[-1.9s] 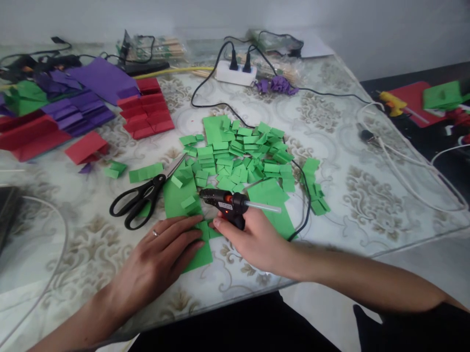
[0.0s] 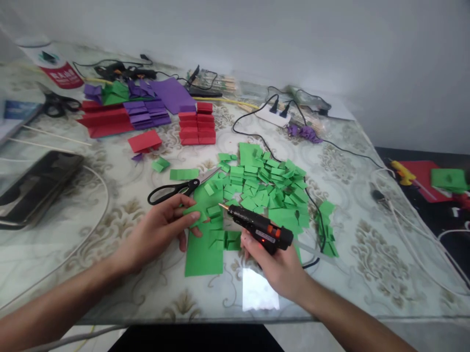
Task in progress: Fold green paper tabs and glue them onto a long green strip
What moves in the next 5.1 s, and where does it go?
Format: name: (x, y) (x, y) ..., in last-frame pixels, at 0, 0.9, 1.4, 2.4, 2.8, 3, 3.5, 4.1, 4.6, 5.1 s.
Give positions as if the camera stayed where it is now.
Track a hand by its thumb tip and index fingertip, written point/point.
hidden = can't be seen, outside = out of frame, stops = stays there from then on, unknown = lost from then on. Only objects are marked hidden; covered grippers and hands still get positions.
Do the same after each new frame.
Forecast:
black hot glue gun: (261, 228) (252, 240) (252, 240) (251, 241) (251, 242) (250, 242) (251, 243) (270, 211) (351, 159) (344, 163)
folded green paper tab: (192, 214) (204, 222) (203, 222) (205, 219) (205, 216) (205, 216) (202, 213) (190, 204) (195, 208) (198, 216)
left hand: (204, 214)/(198, 210) (208, 223)/(209, 228) (208, 222)/(209, 227) (208, 220)/(202, 220) (205, 217)/(201, 219) (203, 217)/(200, 218) (202, 213)/(197, 214) (189, 205)/(186, 204) (194, 214)/(186, 211) (196, 218)/(185, 221)
right hand: (243, 235)/(247, 248) (236, 244)/(250, 255) (236, 244)/(249, 254) (236, 245)/(250, 256) (237, 247)/(251, 256) (237, 248)/(250, 257) (237, 250)/(250, 257) (257, 219)/(262, 228) (349, 160)/(353, 158) unknown

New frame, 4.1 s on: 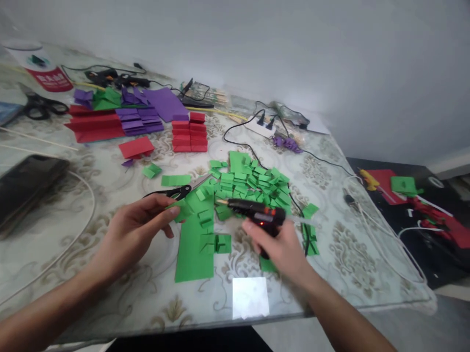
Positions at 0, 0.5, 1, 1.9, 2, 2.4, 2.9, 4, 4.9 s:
black hot glue gun: (258, 214) (327, 168) (320, 171) (310, 177) stops
folded green paper tab: (183, 208) (188, 212) (191, 220) (206, 235) (205, 236) (203, 245) (201, 241) (210, 246) (213, 244)
left hand: (182, 209)/(179, 209) (188, 217)/(179, 215) (189, 221)/(178, 225) (199, 240)/(192, 245) (195, 240)/(195, 245) (199, 255)/(195, 252) (196, 256)/(203, 229) (204, 256)/(215, 236) (207, 257)/(219, 231)
right hand: (247, 221)/(251, 230) (325, 168)/(328, 167) unknown

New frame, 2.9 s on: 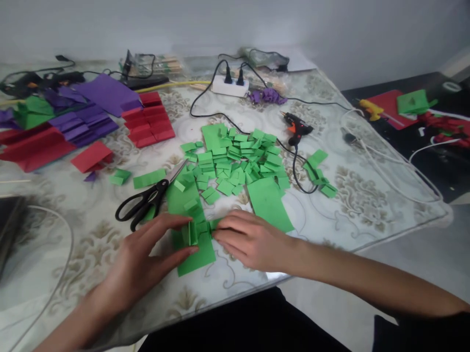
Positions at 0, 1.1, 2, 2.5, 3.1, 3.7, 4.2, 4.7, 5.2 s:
folded green paper tab: (192, 234) (204, 234) (205, 232) (208, 232) (207, 232) (208, 232) (207, 232) (208, 232) hidden
left hand: (191, 249)/(190, 222) (200, 246)/(206, 224) (203, 246)/(208, 217) (199, 243)/(208, 233) (198, 244)/(208, 234) (198, 246)/(210, 235) (198, 245)/(210, 239) (196, 245)/(209, 241) (197, 248)/(210, 241)

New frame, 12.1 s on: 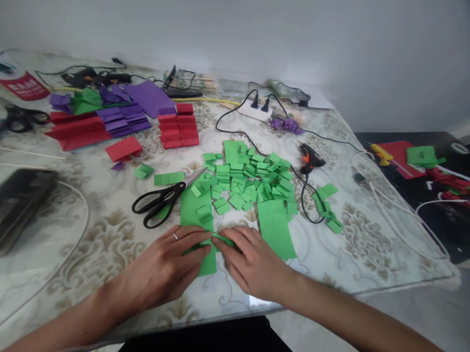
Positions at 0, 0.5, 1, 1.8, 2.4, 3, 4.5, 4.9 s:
chain of glued green paper tabs: (217, 240) (217, 240) (214, 243) (211, 227) (212, 229) (210, 220) stops
left hand: (199, 257)/(209, 258) (199, 255)/(210, 258) (186, 234)/(195, 228) (203, 231)/(204, 224) (200, 227)/(204, 229) (202, 219)/(201, 219) (202, 227)/(203, 217) (204, 227)/(206, 219)
right hand: (226, 260)/(212, 241) (227, 259)/(212, 241) (220, 249)/(213, 220) (208, 229)/(209, 225) (217, 228)/(214, 228) (214, 224)/(214, 220) (221, 220)/(214, 220) (221, 221)/(214, 221)

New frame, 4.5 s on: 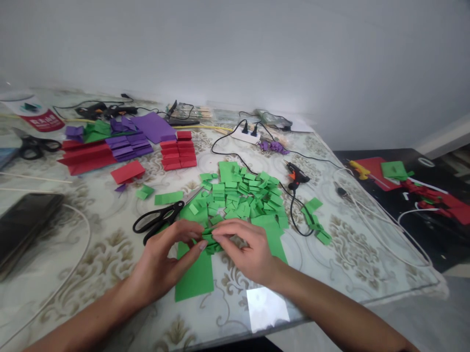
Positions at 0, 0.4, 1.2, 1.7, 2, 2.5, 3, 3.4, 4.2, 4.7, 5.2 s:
black hot glue gun: (297, 175) (297, 175) (297, 175) (297, 175) (297, 175) (301, 174) (231, 23) (154, 164) (165, 205) (165, 210) (164, 210)
chain of glued green paper tabs: (210, 238) (209, 238) (210, 239) (221, 224) (209, 241) (214, 254) (214, 262) (231, 254) (228, 218) (227, 222) (228, 223)
left hand: (201, 243)/(202, 233) (202, 242)/(204, 235) (197, 244)/(202, 246) (238, 215)/(238, 214) (290, 187)/(287, 182) (304, 176)/(299, 170) (215, 48)/(241, 72) (163, 171)/(151, 195) (172, 216)/(170, 223) (173, 221)/(174, 222) (167, 221)/(170, 224)
right hand: (218, 235)/(211, 235) (218, 236)/(212, 236) (217, 240)/(216, 239) (215, 228)/(219, 226) (213, 249)/(211, 238) (214, 260)/(206, 243) (211, 264)/(203, 255) (227, 250)/(219, 246) (230, 212)/(227, 209) (229, 216)/(226, 213) (228, 218)/(226, 213)

